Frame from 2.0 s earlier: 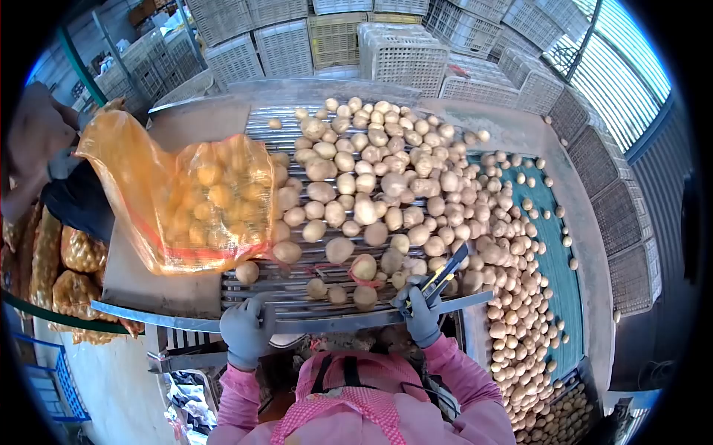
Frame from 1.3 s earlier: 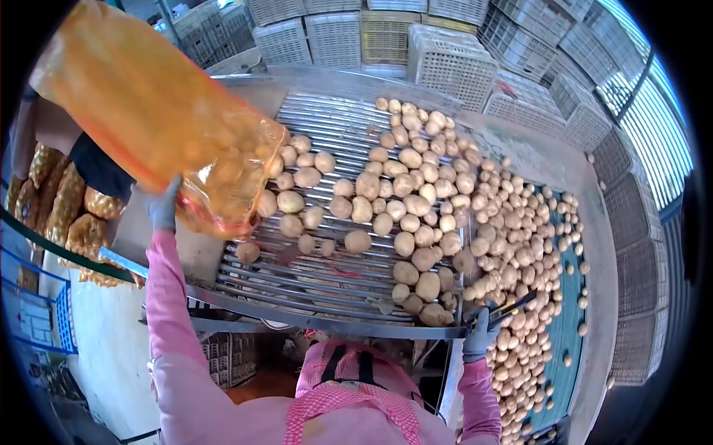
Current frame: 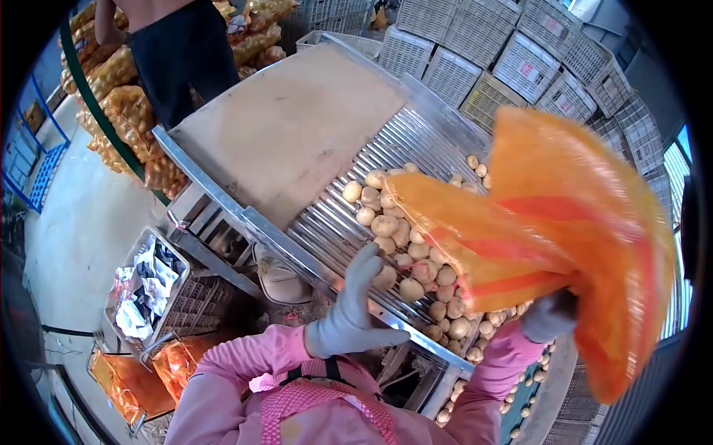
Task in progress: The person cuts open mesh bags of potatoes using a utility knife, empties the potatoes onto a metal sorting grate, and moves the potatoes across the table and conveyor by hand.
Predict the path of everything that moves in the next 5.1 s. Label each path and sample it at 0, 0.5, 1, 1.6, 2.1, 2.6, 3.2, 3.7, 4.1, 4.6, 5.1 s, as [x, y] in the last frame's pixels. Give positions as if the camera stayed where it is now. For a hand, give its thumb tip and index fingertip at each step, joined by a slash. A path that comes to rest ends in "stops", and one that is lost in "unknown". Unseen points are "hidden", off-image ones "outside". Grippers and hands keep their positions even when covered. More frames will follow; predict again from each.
yellow and black utility knife: [472, 341] [432, 332] [289, 335] [200, 322] [237, 328] [285, 327] [479, 363] [511, 374] [523, 365] [520, 300] [499, 268]
orange mesh bag: [557, 239] [323, 234] [215, 298] [179, 391] [223, 384] [219, 391] hidden hidden hidden hidden hidden
left hand: [402, 333]/[379, 258] [314, 268]/[332, 234] [215, 336]/[193, 310] [183, 402]/[169, 401] [210, 384]/[209, 387] [201, 396]/[201, 392] [389, 239]/[387, 206] [501, 289]/[502, 260] [511, 357]/[513, 347] [421, 277]/[420, 260] [421, 203]/[415, 194]
right hand: [562, 273]/[578, 267] [382, 337]/[400, 334] [218, 302]/[213, 289] [199, 324]/[200, 332] [235, 336]/[237, 344] [269, 338]/[267, 343] [463, 365]/[460, 362] [504, 373]/[497, 369] [515, 365]/[507, 365] [507, 304]/[506, 303] [489, 272]/[485, 270]

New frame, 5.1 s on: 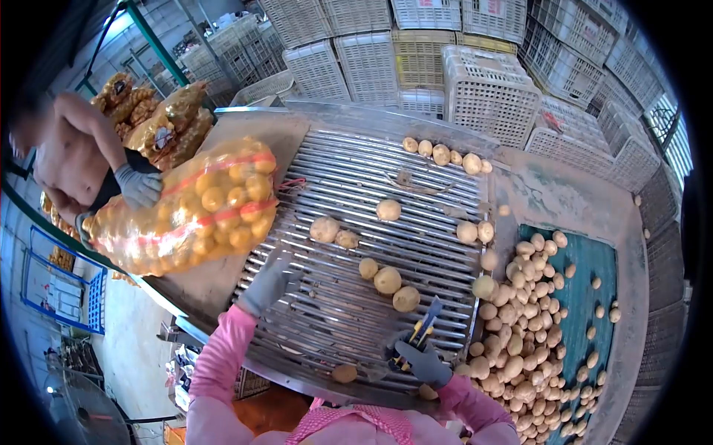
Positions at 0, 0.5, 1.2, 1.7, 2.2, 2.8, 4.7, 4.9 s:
yellow and black utility knife: [419, 333] [445, 313] [411, 266] [294, 228] [317, 239] [306, 240] [304, 244] [324, 255]
orange mesh bag: [187, 211] [187, 211] [187, 211] [202, 242] [204, 244] [207, 243] [207, 240] [215, 238]
left hand: [295, 271]/[292, 257] [272, 178]/[273, 182] [289, 241]/[288, 241] [297, 287]/[305, 281] [302, 247]/[302, 246] [298, 279]/[299, 266] [300, 267]/[298, 258] [305, 292]/[302, 285]
right hand: [397, 346]/[391, 342] [425, 320]/[418, 321] [391, 283]/[387, 280] [290, 245]/[288, 243] [315, 252]/[319, 250] [320, 236]/[322, 237] [313, 243]/[317, 237] [316, 252]/[322, 244]

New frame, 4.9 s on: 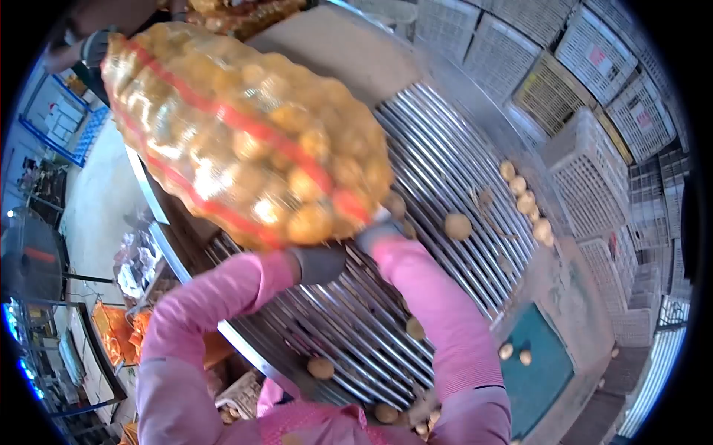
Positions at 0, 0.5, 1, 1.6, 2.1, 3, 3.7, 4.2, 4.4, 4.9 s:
yellow and black utility knife: [378, 243] [422, 319] [336, 293] [384, 340] [349, 343] [217, 339] [111, 270] [128, 289] [147, 302] [180, 326]
orange mesh bag: [251, 139] [264, 159] [262, 154] [264, 92] stops
white paper sheet: hidden hidden [387, 296] [387, 296] [389, 271] [132, 321] [97, 291] [129, 268] [116, 258] [116, 258]
left hand: [326, 261]/[326, 250] [300, 311]/[306, 302] [300, 322]/[300, 312] [273, 343]/[272, 333] [249, 342]/[241, 325] [174, 320]/[205, 277] [111, 286]/[122, 269] [136, 287]/[134, 297] [130, 278]/[126, 279] [150, 297]/[138, 277]
right hand: [367, 229]/[375, 220] [413, 336]/[411, 336] [345, 307]/[353, 309] [382, 357]/[380, 357] [408, 257]/[417, 241] [198, 356]/[238, 297] [108, 285]/[115, 274] [122, 293]/[134, 280] [140, 303]/[151, 290] [166, 346]/[173, 326]

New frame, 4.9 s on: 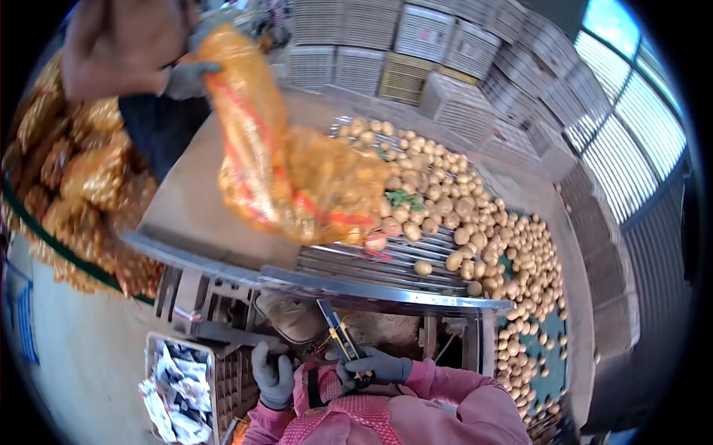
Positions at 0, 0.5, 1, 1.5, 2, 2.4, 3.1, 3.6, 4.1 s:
yellow and black utility knife: [343, 340] [509, 267] [492, 233] [481, 201] [504, 192] [455, 178] [423, 154] [483, 177] [531, 135]
orange mesh bag: [284, 161] [284, 161] [284, 161] [284, 161] [326, 176] [327, 189] [318, 207] [388, 223] [358, 233]
green leafy sprig: [403, 200] [403, 200] [403, 200] [454, 209] [500, 217] [475, 204] hidden hidden hidden
green leafy sprig: hidden [430, 171] [430, 171] [430, 171] [430, 171] [430, 171] [427, 176] [494, 199] [528, 156]
left hand: [283, 360]/[267, 342] [427, 294]/[436, 271] [443, 278]/[453, 268] [443, 262]/[449, 245] [391, 172]/[385, 143] [383, 200]/[372, 167] [323, 199]/[308, 189] [433, 228]/[428, 230] [442, 214]/[424, 201]
right hand: [349, 366]/[329, 358] [498, 283]/[494, 278] [489, 242]/[492, 237] [479, 216]/[479, 204] [502, 201]/[503, 192] [464, 187]/[459, 177] [421, 162]/[424, 160] [487, 188]/[478, 188] [526, 153]/[519, 146]

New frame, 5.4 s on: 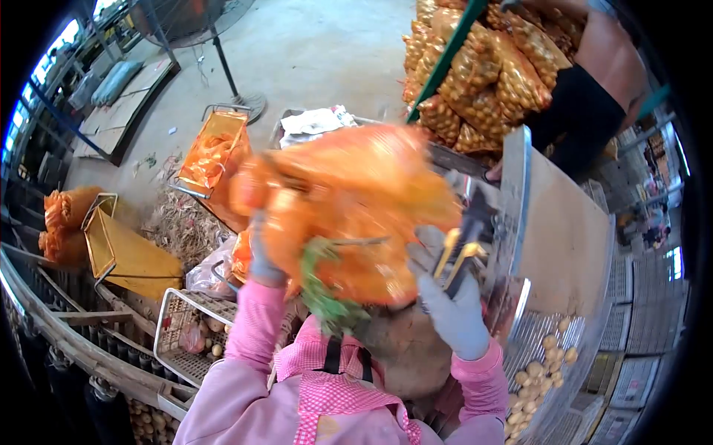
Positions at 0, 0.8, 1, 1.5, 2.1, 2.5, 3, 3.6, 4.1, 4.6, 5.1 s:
yellow and black utility knife: [457, 254] [282, 238] [262, 243] [289, 256] [290, 230] [356, 285] [481, 411] [500, 441] [511, 424] outside [511, 428]
orange mesh bag: [351, 211] [274, 226] [269, 237] [266, 274] [272, 222] [289, 245] [304, 255] hidden hidden hidden hidden
left hand: [301, 217]/[299, 202] [296, 283]/[295, 282] [298, 298]/[299, 301] [304, 324]/[309, 329] [279, 239]/[262, 217] [299, 254]/[303, 241] [312, 244]/[309, 227] [481, 437]/[493, 431] [495, 427]/[496, 416] [512, 415]/[508, 419] [491, 415]/[493, 412]
right hand: [425, 275]/[432, 237] [299, 238]/[280, 220] [282, 244]/[263, 229] [299, 258]/[298, 253] [307, 232]/[307, 230] [365, 300]/[363, 295] [468, 424]/[466, 413] [502, 438]/[499, 431] [513, 424]/[514, 418] outside/[491, 444] [508, 430]/[507, 425]

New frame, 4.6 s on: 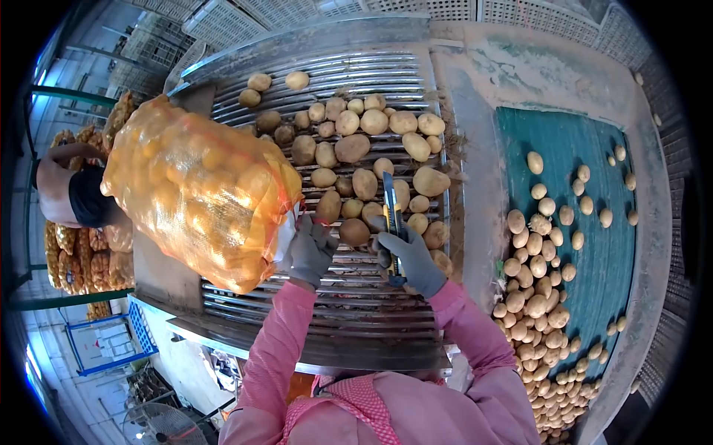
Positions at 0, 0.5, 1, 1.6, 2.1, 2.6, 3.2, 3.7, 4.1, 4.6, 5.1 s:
yellow and black utility knife: [392, 228] [329, 203] [311, 218] [328, 219] [308, 193] [311, 196] [319, 197] [331, 199] [333, 194] [334, 216] [348, 218]
red drawstring: [312, 219] [303, 230] [295, 233] [298, 237] [302, 232] [302, 231] [304, 226] [307, 226] [309, 222] stops
left hand: [304, 215]/[313, 220] [310, 260]/[307, 256] [322, 285]/[301, 257] [302, 307]/[295, 283] [333, 295]/[329, 274] [338, 298]/[339, 278] [330, 310]/[330, 289] [331, 301]/[332, 282] [325, 242]/[324, 227] [317, 234]/[314, 219] [316, 236]/[314, 226]
right hand: [384, 233]/[376, 224] [317, 227]/[323, 217] [300, 225]/[299, 220] [316, 227]/[317, 228] [304, 218]/[311, 198] [310, 219]/[312, 200] [314, 226]/[317, 203] [320, 218]/[320, 202] [319, 205]/[316, 203] [323, 234]/[322, 232] [351, 226]/[359, 216]

